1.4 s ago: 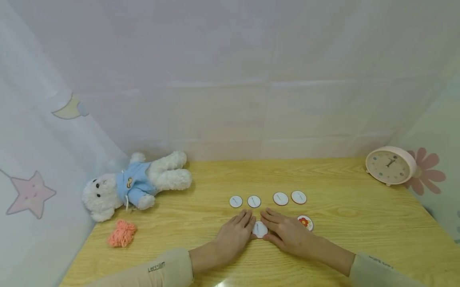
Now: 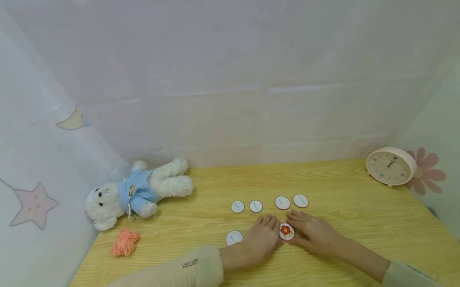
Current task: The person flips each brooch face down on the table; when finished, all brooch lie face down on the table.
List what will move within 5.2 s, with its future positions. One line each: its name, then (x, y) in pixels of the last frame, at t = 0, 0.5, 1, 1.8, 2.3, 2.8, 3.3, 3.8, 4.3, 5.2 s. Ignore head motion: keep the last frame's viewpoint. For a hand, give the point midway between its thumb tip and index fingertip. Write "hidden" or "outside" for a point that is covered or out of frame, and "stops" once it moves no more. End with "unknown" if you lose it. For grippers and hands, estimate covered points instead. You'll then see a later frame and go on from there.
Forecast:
left hand: (275, 232) (275, 231) (273, 229) (273, 225) (275, 224) (276, 230) (276, 232) (275, 231) (275, 232) (298, 229)
right hand: (281, 230) (282, 230) (282, 228) (282, 228) (282, 226) (282, 230) (281, 232) (282, 231) (282, 231) (295, 228)

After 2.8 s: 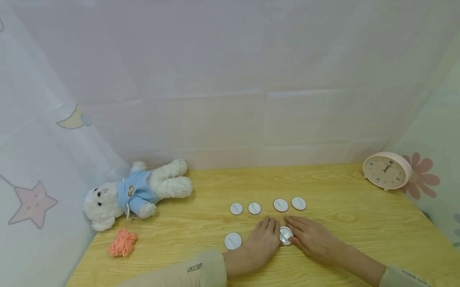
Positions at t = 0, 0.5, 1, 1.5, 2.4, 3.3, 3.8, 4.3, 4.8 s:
left hand: (275, 232) (274, 233) (273, 233) (273, 233) (296, 230) stops
right hand: (280, 232) (280, 233) (280, 233) (280, 233) (294, 230) (304, 231) stops

